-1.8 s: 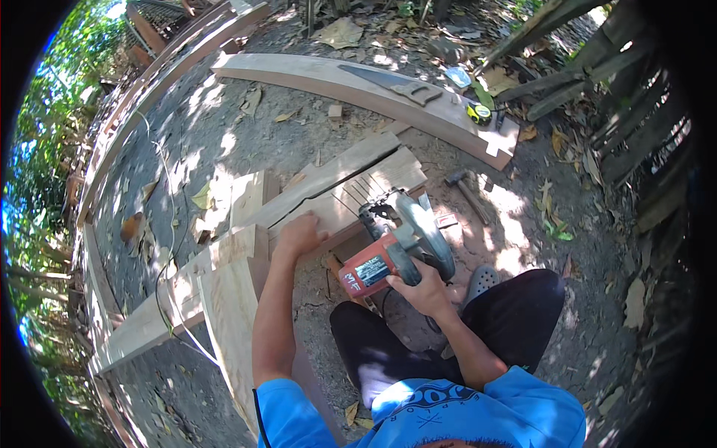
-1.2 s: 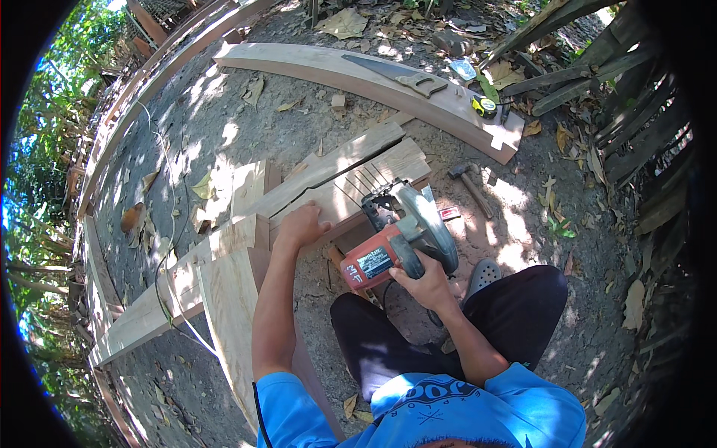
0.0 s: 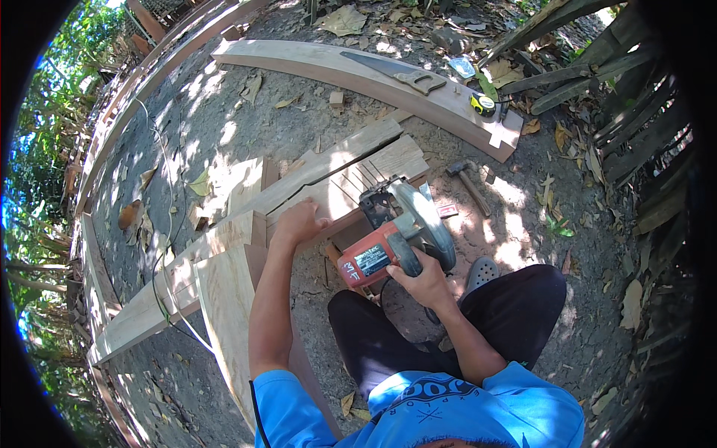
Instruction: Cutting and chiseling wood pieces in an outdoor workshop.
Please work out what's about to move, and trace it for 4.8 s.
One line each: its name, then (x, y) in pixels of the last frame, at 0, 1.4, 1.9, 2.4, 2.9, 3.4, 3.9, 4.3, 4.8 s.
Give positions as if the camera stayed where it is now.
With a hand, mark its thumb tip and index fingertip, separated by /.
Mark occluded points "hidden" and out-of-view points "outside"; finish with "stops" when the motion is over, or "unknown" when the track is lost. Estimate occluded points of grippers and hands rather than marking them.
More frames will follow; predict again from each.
red circular saw: (393, 239) (393, 238) (398, 238) (408, 220) (405, 224) (404, 222) stops
left hand: (328, 223)/(313, 211) (330, 223)/(314, 207) (334, 220)/(316, 211) (371, 257)/(360, 230) (372, 258)/(360, 236) (371, 256)/(360, 236) stops
right hand: (391, 269)/(399, 259) (391, 268)/(399, 260) (396, 263)/(405, 255) (414, 235)/(415, 232) (416, 234)/(419, 237) (414, 233)/(420, 238) stops

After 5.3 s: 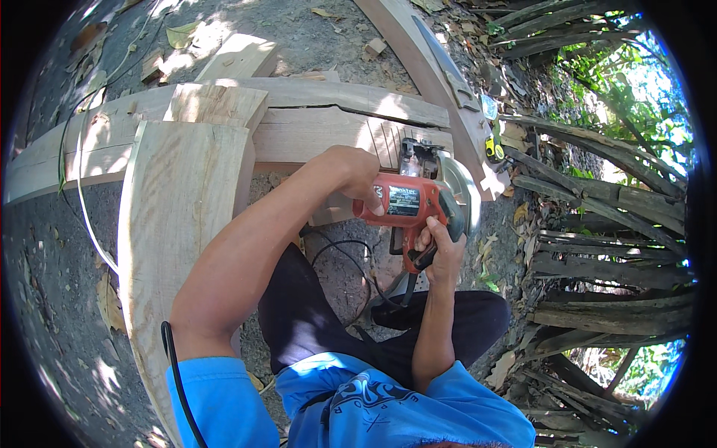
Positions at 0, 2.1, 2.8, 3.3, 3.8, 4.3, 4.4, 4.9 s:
red circular saw: (423, 202) (426, 175) (426, 168) (426, 164) (426, 161) (426, 179) (425, 185) (425, 219)
left hand: (374, 216)/(360, 186) (376, 191)/(362, 165) (378, 183)/(366, 154) (380, 177)/(367, 147) (381, 174)/(368, 143) (377, 195)/(365, 162) (375, 200)/(364, 167) (368, 233)/(363, 194)
right hand: (430, 219)/(432, 219) (437, 193)/(436, 193) (436, 184)/(436, 185) (437, 179)/(437, 179) (437, 175)/(434, 172) (435, 195)/(433, 193) (433, 202)/(431, 198) (427, 238)/(426, 234)

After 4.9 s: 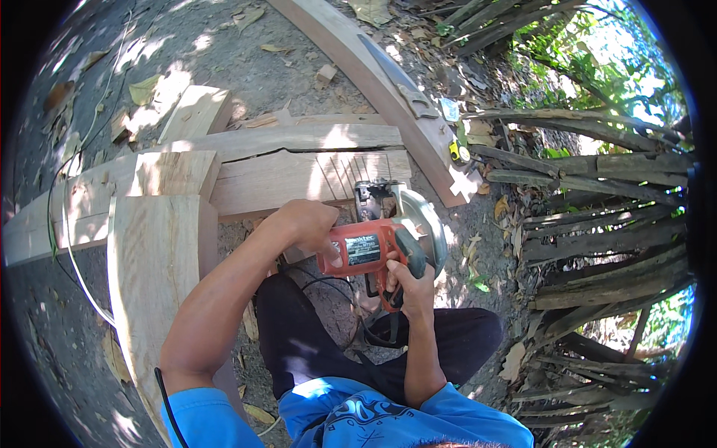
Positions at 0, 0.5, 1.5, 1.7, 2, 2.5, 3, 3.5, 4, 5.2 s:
red circular saw: (387, 243) (472, 260) (451, 288) (446, 286) (458, 281) (448, 266) (380, 246) (378, 242) (377, 239) (375, 214)
left hand: (332, 267)/(325, 229) (322, 195)/(305, 182) (290, 206)/(281, 173) (290, 207)/(279, 172) (283, 218)/(275, 179) (300, 205)/(282, 177) (331, 260)/(310, 222) (326, 263)/(313, 234) (325, 259)/(315, 229) (326, 231)/(310, 215)
right hand: (391, 261)/(391, 257) (488, 263)/(480, 262) (424, 298)/(424, 300) (418, 297)/(419, 298) (431, 294)/(434, 292) (455, 283)/(453, 275) (390, 261)/(388, 257) (387, 257)/(388, 259) (386, 254)/(386, 256) (384, 230)/(386, 233)

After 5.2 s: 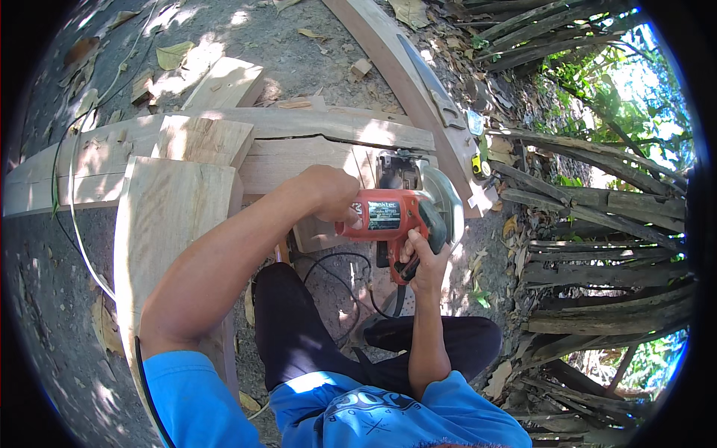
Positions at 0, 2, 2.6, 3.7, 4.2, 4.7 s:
red circular saw: (404, 215) (405, 195) (405, 209) (399, 236) (398, 223) (398, 213)
left hand: (353, 225)/(337, 207) (354, 202)/(346, 177) (353, 216)/(347, 189) (339, 241)/(339, 216) (340, 229)/(339, 200) (343, 218)/(341, 190)
right hand: (412, 232)/(413, 235) (415, 210)/(416, 211) (413, 224)/(413, 219) (404, 254)/(407, 255) (406, 242)/(409, 242) (408, 230)/(409, 230)

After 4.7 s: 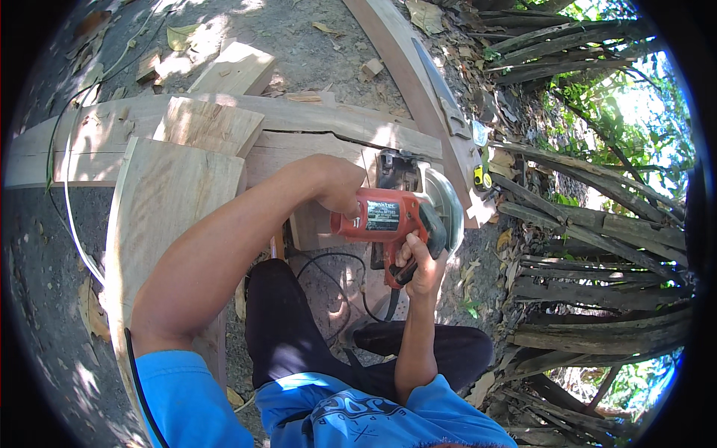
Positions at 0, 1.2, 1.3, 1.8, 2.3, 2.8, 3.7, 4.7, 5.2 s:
red circular saw: (403, 218) (405, 201) (405, 200) (405, 196) (405, 203) (397, 247) (395, 235) (398, 212) (398, 203)
left hand: (347, 219)/(347, 190) (362, 208)/(349, 174) (363, 207)/(349, 173) (362, 202)/(349, 171) (360, 211)/(349, 176) (353, 255)/(335, 229) (354, 240)/(334, 216) (355, 213)/(334, 195) (357, 204)/(332, 193)
right hand: (411, 236)/(412, 236) (414, 218)/(415, 218) (414, 217)/(415, 217) (414, 212)/(416, 212) (414, 221)/(413, 222) (403, 270)/(404, 263) (402, 257)/(404, 255) (407, 231)/(410, 229) (409, 221)/(409, 221)

